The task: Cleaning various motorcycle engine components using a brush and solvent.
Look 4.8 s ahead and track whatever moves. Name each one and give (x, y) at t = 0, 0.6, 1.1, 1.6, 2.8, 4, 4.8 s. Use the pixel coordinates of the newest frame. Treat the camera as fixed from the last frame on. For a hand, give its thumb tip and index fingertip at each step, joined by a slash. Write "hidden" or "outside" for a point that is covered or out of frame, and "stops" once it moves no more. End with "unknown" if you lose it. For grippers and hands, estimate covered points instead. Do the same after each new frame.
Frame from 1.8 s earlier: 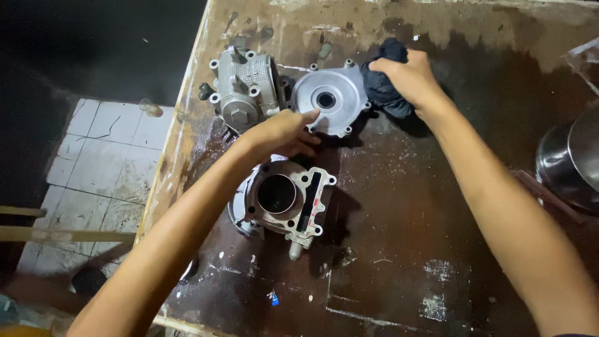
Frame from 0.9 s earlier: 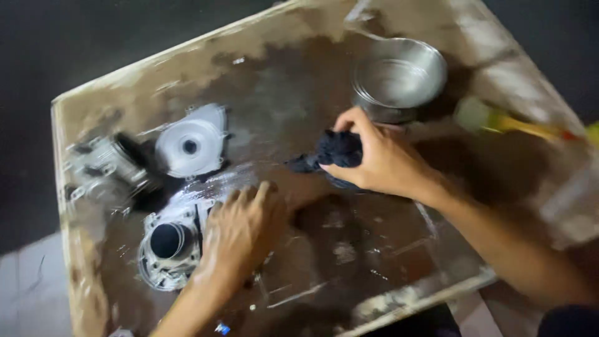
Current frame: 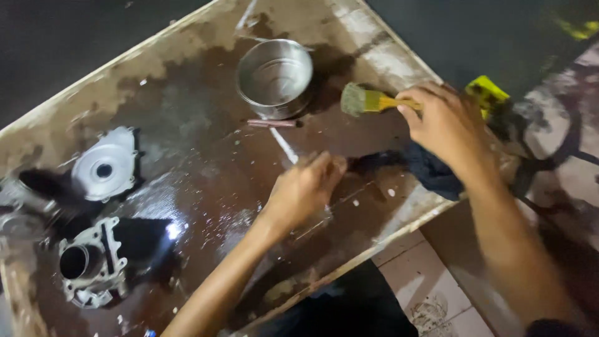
yellow paintbrush with red tip: (386, 101) (384, 62) (307, 79) (197, 103) (105, 227) (247, 45) (286, 51)
metal engine cylinder block: (89, 259) (89, 259) (89, 259) (87, 277) (114, 246) (213, 158) (210, 155)
left hand: (341, 172)/(339, 164) (263, 142)/(254, 124) (241, 164)/(220, 130) (57, 284)/(39, 278) (97, 276)/(91, 255) (223, 189)/(187, 136) (228, 174)/(183, 139)
right hand: (397, 110)/(401, 100) (393, 75)/(403, 62) (319, 58)/(306, 47) (204, 114)/(213, 110) (106, 224)/(123, 220) (250, 6)/(258, 44) (301, 24)/(295, 44)

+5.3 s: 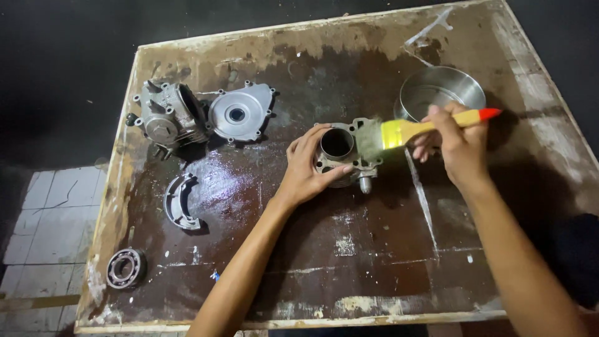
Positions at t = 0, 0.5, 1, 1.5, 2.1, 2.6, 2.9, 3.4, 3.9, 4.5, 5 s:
yellow paintbrush with red tip: (419, 129) (417, 133) (410, 131) (407, 131) (409, 131) (416, 124) (419, 124) (420, 122) (415, 135) (422, 135) (415, 138)
right hand: (436, 110)/(430, 122) (431, 113)/(427, 127) (424, 115)/(421, 129) (420, 116)/(415, 128) (423, 114)/(419, 124) (432, 109)/(426, 117) (434, 108)/(426, 119) (438, 102)/(426, 117) (432, 114)/(422, 127) (442, 111)/(429, 128) (429, 119)/(421, 134)

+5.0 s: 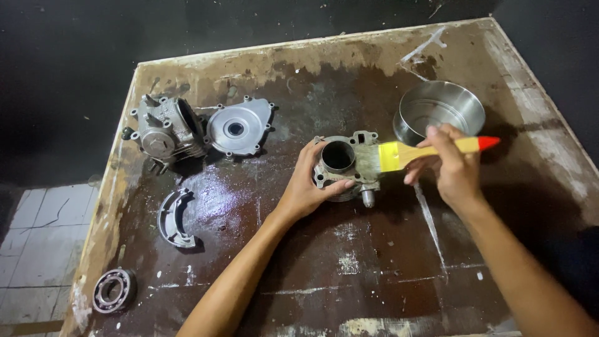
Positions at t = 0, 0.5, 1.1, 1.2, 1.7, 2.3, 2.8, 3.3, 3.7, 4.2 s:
yellow paintbrush with red tip: (418, 152) (421, 149) (429, 146) (426, 149) (429, 143) (413, 155) (409, 147) (424, 143) (409, 155) (419, 148)
right hand: (432, 133)/(424, 147) (438, 131)/(429, 146) (454, 126)/(441, 144) (445, 126)/(433, 145) (446, 126)/(436, 139) (427, 138)/(417, 150) (422, 136)/(414, 150) (440, 129)/(427, 141) (423, 139)/(414, 153) (435, 134)/(425, 146)

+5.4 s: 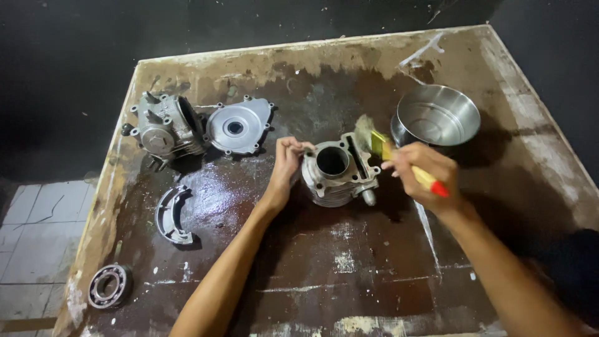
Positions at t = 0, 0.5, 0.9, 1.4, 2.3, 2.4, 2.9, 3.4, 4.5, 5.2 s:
yellow paintbrush with red tip: (398, 157) (428, 198) (394, 200) (411, 172) (465, 102) (463, 105) (412, 146) (413, 159) (410, 167) (410, 178)
left hand: (297, 151)/(299, 145) (315, 204)/(310, 159) (318, 207)/(311, 167) (332, 204)/(316, 163) (353, 205)/(336, 187) (354, 203)/(338, 186) (345, 196)/(318, 158) (338, 199)/(313, 153) (338, 205)/(321, 153) (338, 207)/(320, 155)
right hand: (397, 153)/(396, 160) (426, 189)/(433, 196) (371, 199)/(398, 200) (391, 165)/(401, 168) (469, 91)/(468, 101) (470, 93)/(471, 104) (415, 134)/(417, 143) (413, 149)/(416, 158) (407, 161)/(408, 168) (403, 164)/(408, 174)

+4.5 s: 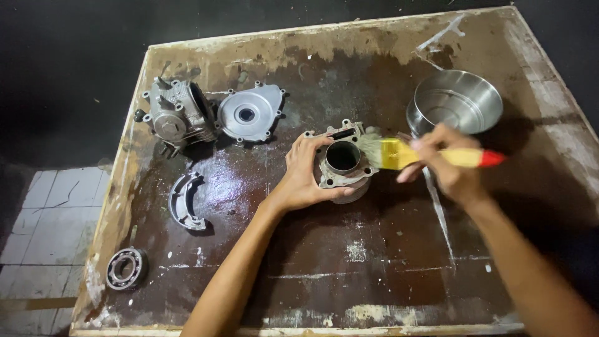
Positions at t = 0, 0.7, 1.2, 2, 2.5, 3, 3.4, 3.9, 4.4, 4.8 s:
yellow paintbrush with red tip: (421, 154) (421, 165) (420, 174) (373, 207) (361, 189) (426, 171) (414, 167) (429, 155) (428, 158) (435, 142)
left hand: (347, 193)/(329, 141) (347, 195)/(329, 142) (348, 195)/(328, 141) (341, 197)/(324, 136) (346, 202)/(321, 130) (351, 203)/(340, 141) (354, 192)/(328, 141) (346, 198)/(332, 145) (348, 196)/(336, 145) (354, 192)/(343, 142)
right hand: (418, 148)/(419, 155) (414, 151)/(419, 161) (420, 155)/(428, 172) (370, 210)/(364, 205) (361, 206)/(365, 203) (425, 151)/(426, 160) (415, 152)/(422, 171) (432, 137)/(440, 152) (425, 142)/(436, 159) (436, 124)/(440, 142)

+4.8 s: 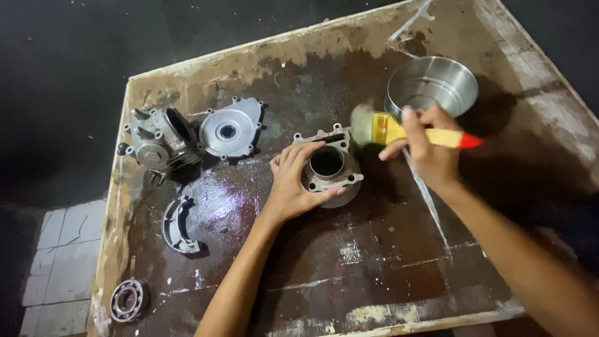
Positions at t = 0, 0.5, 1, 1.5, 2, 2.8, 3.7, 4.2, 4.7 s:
yellow paintbrush with red tip: (410, 133) (402, 151) (393, 156) (393, 141) (405, 129) (401, 138) (333, 133) (363, 107) (393, 143)
left hand: (340, 194)/(321, 145) (339, 208)/(319, 145) (336, 203)/(318, 144) (338, 203)/(314, 149) (338, 203)/(315, 149) (340, 204)/(316, 149) (335, 214)/(289, 138) (342, 214)/(294, 137) (341, 214)/(320, 156)
right hand: (408, 115)/(416, 132) (394, 136)/(407, 153) (382, 142)/(396, 158) (387, 127)/(397, 139) (402, 113)/(410, 124) (397, 121)/(405, 134) (322, 125)/(335, 133) (357, 92)/(371, 101) (390, 128)/(403, 139)

